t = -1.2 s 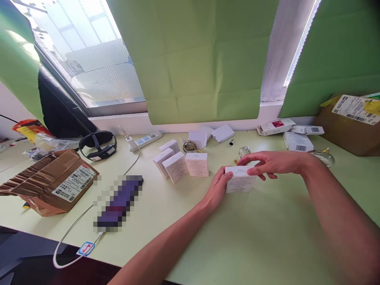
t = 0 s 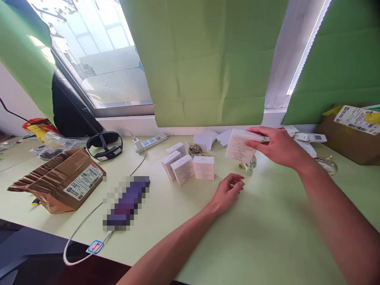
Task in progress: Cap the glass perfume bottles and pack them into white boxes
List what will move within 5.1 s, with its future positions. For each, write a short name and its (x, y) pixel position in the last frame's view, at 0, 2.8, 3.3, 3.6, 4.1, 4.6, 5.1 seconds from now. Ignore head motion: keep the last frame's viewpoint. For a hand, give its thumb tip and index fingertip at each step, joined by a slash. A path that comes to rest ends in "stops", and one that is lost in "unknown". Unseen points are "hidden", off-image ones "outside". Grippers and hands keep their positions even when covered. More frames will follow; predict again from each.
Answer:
small square white box: (242, 146) (218, 155) stops
long white box with flower picture: (308, 148) hidden (247, 182) (247, 183) (247, 186) (246, 183) (252, 169)
left hand: (242, 182)/(244, 179) (245, 185)/(246, 181) (244, 179)/(244, 173) (240, 174)/(240, 170) (240, 174)/(239, 171) (240, 174)/(235, 167) (260, 197)/(234, 160)

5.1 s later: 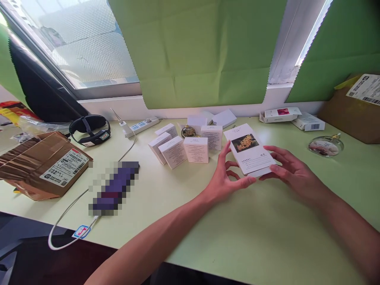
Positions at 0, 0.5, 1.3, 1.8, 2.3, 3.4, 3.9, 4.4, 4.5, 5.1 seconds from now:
left hand: (256, 180)/(230, 141) (257, 185)/(238, 142) (255, 182)/(238, 144) (253, 181)/(245, 148) (255, 186)/(243, 148) (248, 181)/(243, 147) (254, 184)/(244, 147) (255, 184)/(245, 149) stops
right hand: (270, 165)/(263, 148) (269, 169)/(263, 151) (266, 174)/(263, 155) (265, 175)/(264, 156) (267, 175)/(264, 156) (265, 175)/(260, 159) (266, 174)/(260, 159) (263, 177)/(261, 160) stops

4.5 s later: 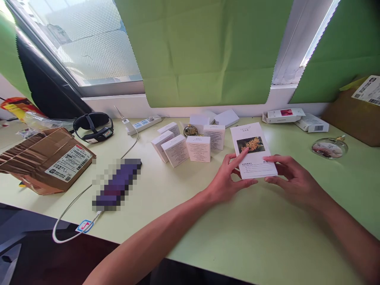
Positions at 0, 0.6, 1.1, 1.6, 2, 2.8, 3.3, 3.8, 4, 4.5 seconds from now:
long white box with flower picture: (253, 150) (253, 150) (253, 151) (252, 151) (253, 152) (252, 163) (244, 170) (250, 173) (247, 169) (224, 182)
round glass perfume bottle with pale pattern: hidden hidden hidden hidden hidden (253, 134) (253, 134) (254, 141) (261, 143) (264, 140)
left hand: (257, 185)/(248, 149) (256, 184)/(248, 150) (255, 182)/(248, 150) (255, 182)/(248, 151) (257, 182)/(249, 151) (253, 174)/(232, 142) (239, 167)/(231, 148) (260, 196)/(257, 174) (251, 188)/(257, 177) (200, 119)/(198, 100)
right hand: (266, 178)/(264, 161) (265, 178)/(263, 161) (265, 176)/(262, 163) (265, 174)/(261, 163) (267, 175)/(259, 159) (265, 173)/(260, 152) (263, 156)/(266, 151) (256, 143)/(258, 140) (264, 144)/(265, 140) (286, 146)/(289, 142)

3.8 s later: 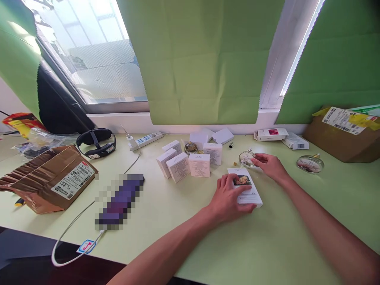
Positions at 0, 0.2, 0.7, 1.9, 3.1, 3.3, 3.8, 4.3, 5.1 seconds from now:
long white box with flower picture: (246, 187) (243, 184) (225, 194) stops
round glass perfume bottle with dark pattern: (191, 148) (191, 148) hidden (194, 127) (259, 174) (257, 175) (250, 179) stops
round glass perfume bottle with pale pattern: (248, 159) (254, 160) (256, 158) stops
small gold spray nozzle: (235, 164) (235, 164) (235, 164) (235, 164) (235, 164) (235, 164) (245, 165) (260, 166) (261, 171)
left hand: (256, 209)/(252, 188) (248, 201)/(253, 191) (202, 140)/(200, 124) (192, 128)/(192, 114) (240, 198)/(232, 191) (238, 180)/(237, 175) (235, 164)/(237, 165) (267, 169)/(266, 172) (252, 185)/(251, 176)
right hand: (250, 159)/(251, 156) (257, 160)/(258, 156) (275, 162)/(278, 158) (274, 163)/(272, 160) (263, 175)/(261, 169) (260, 177)/(258, 171) (256, 183)/(251, 173) (262, 175)/(258, 170) (263, 174)/(263, 172)

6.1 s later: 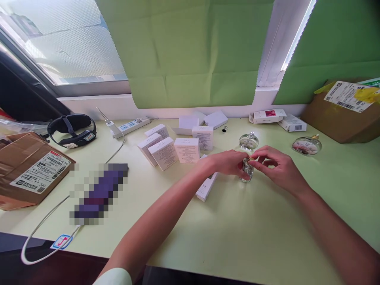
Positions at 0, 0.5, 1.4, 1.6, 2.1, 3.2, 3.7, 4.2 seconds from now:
round glass perfume bottle with dark pattern: (246, 170) (247, 168) (239, 163) (239, 162) (240, 162) (238, 162) stops
small gold spray nozzle: (249, 159) (251, 159) (243, 155) (243, 155) (243, 155) (242, 154) stops
left hand: (252, 180)/(245, 170) (255, 180)/(246, 169) (244, 143)/(245, 145) (248, 148)/(250, 153) (232, 157)/(247, 152) (227, 147)/(239, 134) (182, 128)/(186, 124) (191, 145)/(193, 142)
right hand: (251, 162)/(251, 161) (252, 176)/(250, 150) (246, 166)/(240, 151) (245, 166)/(240, 153) (245, 166)/(240, 153) (245, 165)/(238, 151) (242, 166)/(244, 145) (242, 166)/(243, 146)

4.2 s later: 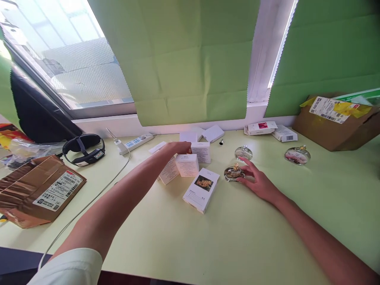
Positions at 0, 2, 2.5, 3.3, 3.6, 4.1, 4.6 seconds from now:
gold bottle cap: hidden hidden (225, 152) (241, 161) (241, 159) (246, 160) (242, 164)
left hand: (191, 159)/(194, 155) (191, 152)/(192, 151) (224, 153)/(227, 149) (241, 162)/(242, 160) (245, 164)/(246, 162) (247, 164)/(251, 156) (231, 177)/(231, 171)
right hand: (239, 178)/(239, 158) (239, 177)/(238, 158) (239, 178)/(246, 152) (242, 174)/(243, 157) (244, 172)/(247, 155) (244, 172)/(249, 155) (245, 170)/(242, 159)

